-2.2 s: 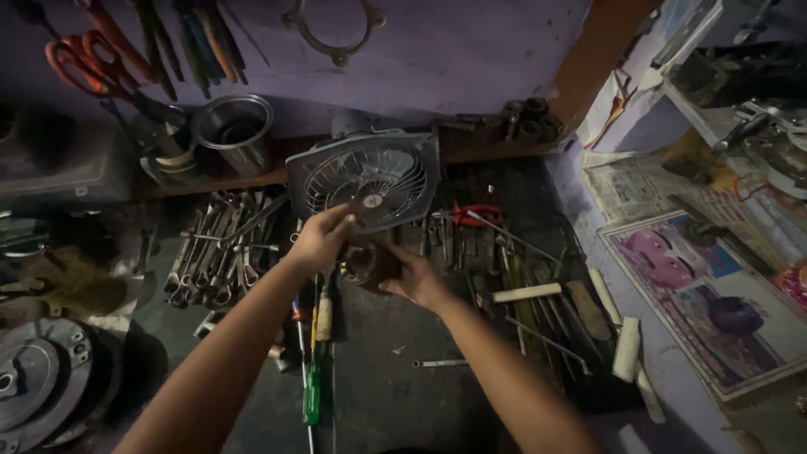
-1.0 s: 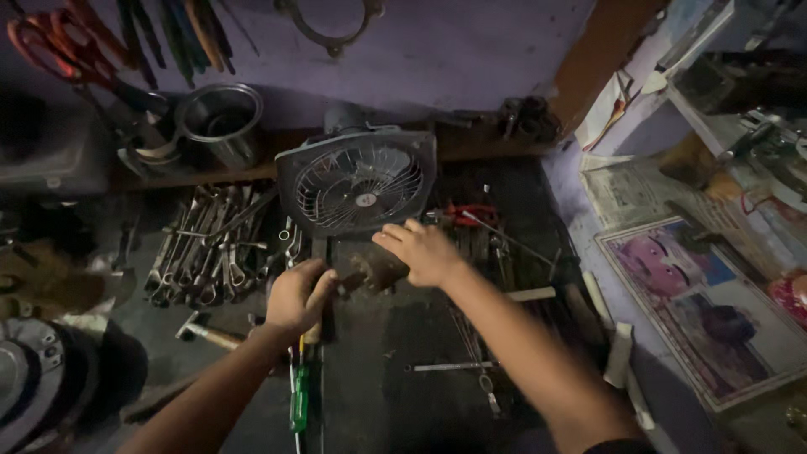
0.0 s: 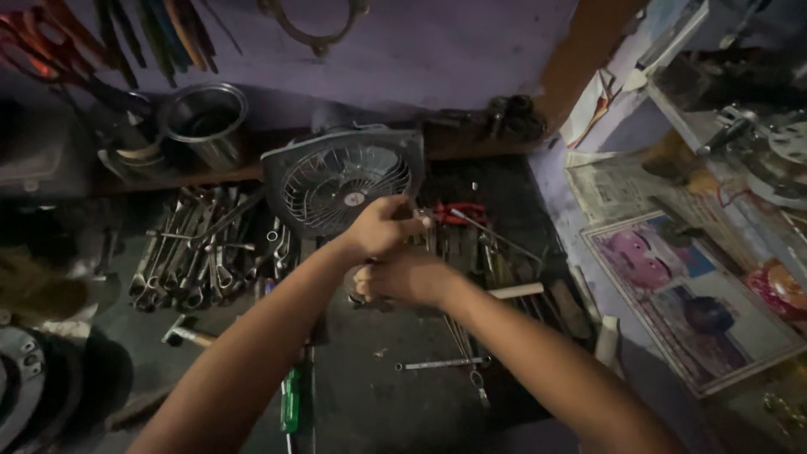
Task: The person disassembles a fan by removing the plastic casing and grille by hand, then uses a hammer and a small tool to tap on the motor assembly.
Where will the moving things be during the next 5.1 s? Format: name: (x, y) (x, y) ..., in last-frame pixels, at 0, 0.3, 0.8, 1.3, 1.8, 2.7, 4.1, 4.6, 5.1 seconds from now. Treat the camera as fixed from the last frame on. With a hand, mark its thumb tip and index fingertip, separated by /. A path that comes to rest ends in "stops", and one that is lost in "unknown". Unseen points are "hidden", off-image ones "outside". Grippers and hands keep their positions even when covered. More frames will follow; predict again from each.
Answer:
dark cylindrical motor assembly: (368, 290) (364, 281) (356, 284) (344, 275) (352, 269) (348, 268) (337, 265) (343, 262) (352, 268)
white-handled hammer: (517, 291) (517, 291) (517, 291) (517, 291) (504, 295) (415, 294) (400, 290) (403, 293) (470, 271)
left hand: (428, 218)/(416, 222) (411, 206)/(397, 214) (387, 210)/(376, 215) (329, 207)/(331, 216) (356, 206)/(349, 211) (317, 230)/(309, 230) (301, 228)/(293, 229) (307, 223)/(303, 223) (325, 227)/(321, 228)
right hand: (379, 298)/(366, 289) (431, 280)/(422, 270) (420, 250)/(425, 239) (501, 314)/(494, 289) (500, 310)/(485, 291) (416, 295)/(414, 310) (404, 296)/(404, 312) (413, 294)/(413, 302) (462, 271)/(457, 257)

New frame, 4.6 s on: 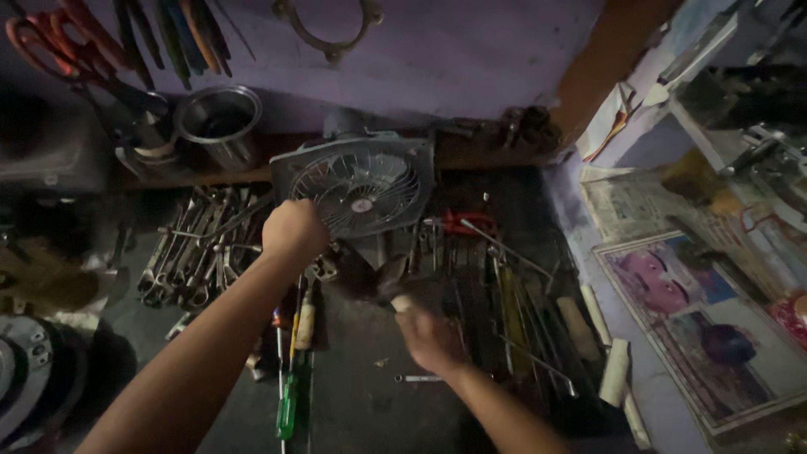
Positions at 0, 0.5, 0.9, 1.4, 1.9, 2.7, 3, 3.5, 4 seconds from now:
dark cylindrical motor assembly: (349, 272) (357, 279) (362, 294) (365, 282) (376, 289) (376, 285) (379, 293) stops
white-handled hammer: (406, 309) (477, 290) (489, 313) stops
left hand: (315, 232)/(311, 231) (332, 237)/(328, 237) (357, 274)/(351, 263) (386, 218)/(383, 230) (408, 233)/(395, 231) (390, 227)/(370, 242) (410, 236)/(390, 250) (400, 232)/(379, 246) (401, 237)/(377, 247)
right hand: (419, 307)/(418, 315) (470, 286)/(465, 271) (389, 288)/(385, 278) (387, 267)/(387, 253) (400, 263)/(394, 257) (392, 264)/(390, 253) (402, 271)/(396, 266) (389, 306)/(387, 271) (402, 293)/(390, 260)

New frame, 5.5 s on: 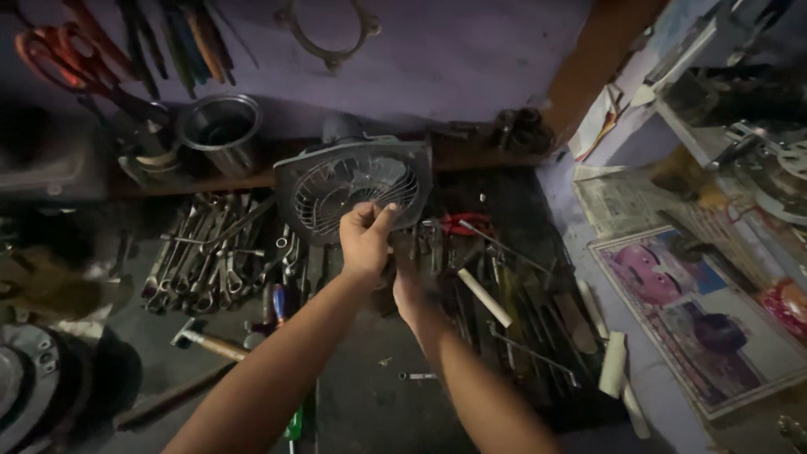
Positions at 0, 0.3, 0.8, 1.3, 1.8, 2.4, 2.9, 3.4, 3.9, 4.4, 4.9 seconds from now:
dark cylindrical motor assembly: (383, 290) (379, 288) (371, 281) (380, 288) (391, 290) (383, 288) (382, 285) (386, 284) (384, 289) (383, 289) (362, 281)
left hand: (392, 206)/(378, 231) (390, 216)/(376, 236) (375, 212)/(365, 235) (385, 206)/(376, 229) (412, 221)/(398, 240) (406, 234)/(386, 248) (402, 236)/(384, 248) (403, 241)/(387, 252) (407, 238)/(385, 251) (392, 226)/(373, 244) (352, 207)/(337, 231)
right hand: (404, 240)/(383, 240) (406, 234)/(382, 238) (397, 236)/(368, 233) (403, 236)/(377, 233) (414, 224)/(384, 224) (411, 221)/(390, 237) (412, 229)/(383, 240) (416, 233)/(396, 232) (413, 263)/(405, 265) (407, 278)/(403, 268) (398, 259)/(394, 268)

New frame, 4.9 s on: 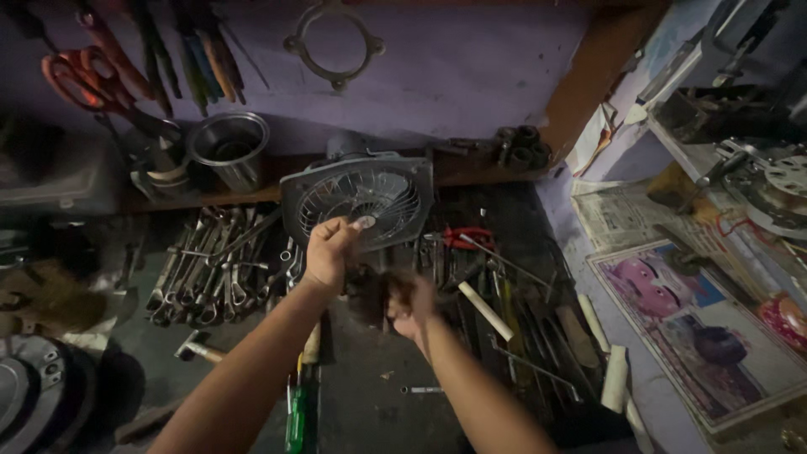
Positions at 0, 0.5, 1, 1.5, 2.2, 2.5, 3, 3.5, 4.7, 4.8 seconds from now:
dark cylindrical motor assembly: (367, 296) (370, 299) (375, 302) (382, 303) (385, 299) (385, 305) (383, 302) (392, 300) (379, 297) (378, 297)
left hand: (358, 224)/(343, 247) (363, 225)/(350, 247) (361, 220)/(351, 245) (382, 221)/(370, 244) (399, 225)/(379, 242) (396, 221)/(380, 242) (393, 222)/(377, 242) (384, 216)/(368, 220) (374, 203)/(375, 225) (368, 202)/(371, 222)
right hand: (402, 275)/(399, 283) (391, 287)/(385, 281) (396, 291)/(391, 289) (400, 294)/(393, 279) (386, 317)/(399, 282) (383, 323)/(396, 292) (385, 320)/(394, 282) (380, 312)/(389, 281) (384, 286)/(379, 269) (390, 274)/(379, 263)

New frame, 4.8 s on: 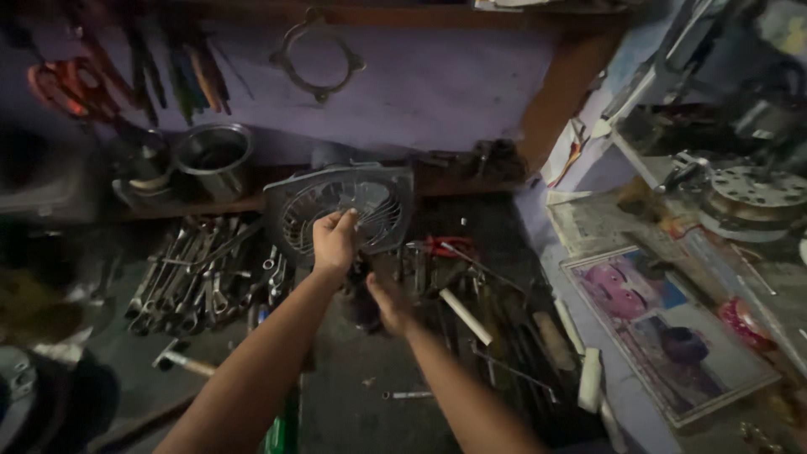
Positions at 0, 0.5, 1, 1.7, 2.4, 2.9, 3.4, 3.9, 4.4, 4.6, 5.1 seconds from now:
dark cylindrical motor assembly: (362, 303) (360, 300) (381, 311) (375, 311) (371, 309) (368, 307) (365, 301) stops
left hand: (352, 211)/(355, 230) (332, 220)/(333, 225) (382, 231)/(370, 242) (367, 229)/(363, 240) (363, 232)/(360, 246) (359, 231)/(356, 246) (350, 228)/(351, 235) (358, 228)/(352, 243) (349, 229)/(343, 244) stops
right hand: (374, 281)/(363, 271) (370, 292)/(367, 278) (364, 333)/(377, 288) (388, 306)/(390, 301) (410, 280)/(399, 270) (430, 277)/(417, 257) (414, 273)/(409, 264) (380, 287)/(377, 277) (387, 299)/(383, 300) (387, 296)/(383, 286) (384, 290)/(379, 284)

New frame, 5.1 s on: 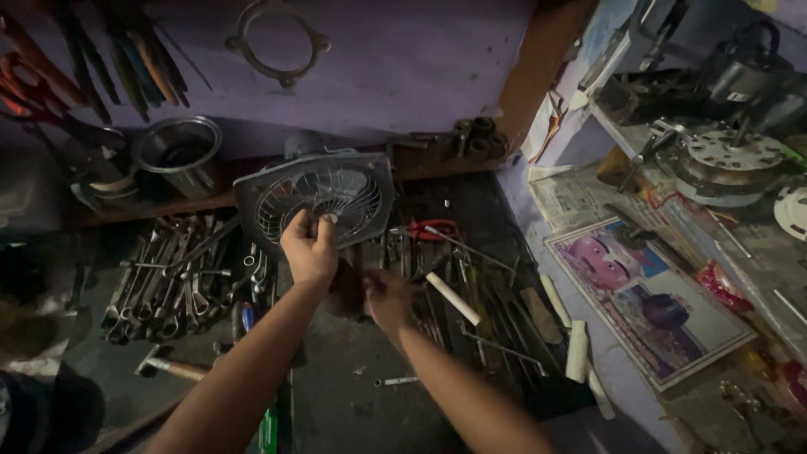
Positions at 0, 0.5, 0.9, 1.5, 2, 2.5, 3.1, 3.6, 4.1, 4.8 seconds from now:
dark cylindrical motor assembly: (345, 291) (347, 290) (347, 293) (356, 287) (352, 275) (348, 274) (371, 269) (355, 285) (345, 293) (350, 287)
left hand: (327, 217)/(319, 236) (323, 218)/(320, 231) (328, 217)/(326, 228) (356, 213)/(344, 227) (342, 214)/(340, 216) (330, 222)/(323, 234) (357, 215)/(356, 215) (342, 225)/(335, 235) (332, 223)/(324, 238) (331, 222)/(325, 233)
right hand: (365, 279)/(360, 273) (370, 282)/(367, 277) (371, 287)/(368, 280) (398, 284)/(397, 278) (605, 196)/(605, 192) (597, 182)/(599, 183) (389, 270)/(373, 252) (405, 270)/(396, 266) (395, 277)/(391, 263) (360, 301)/(348, 270)

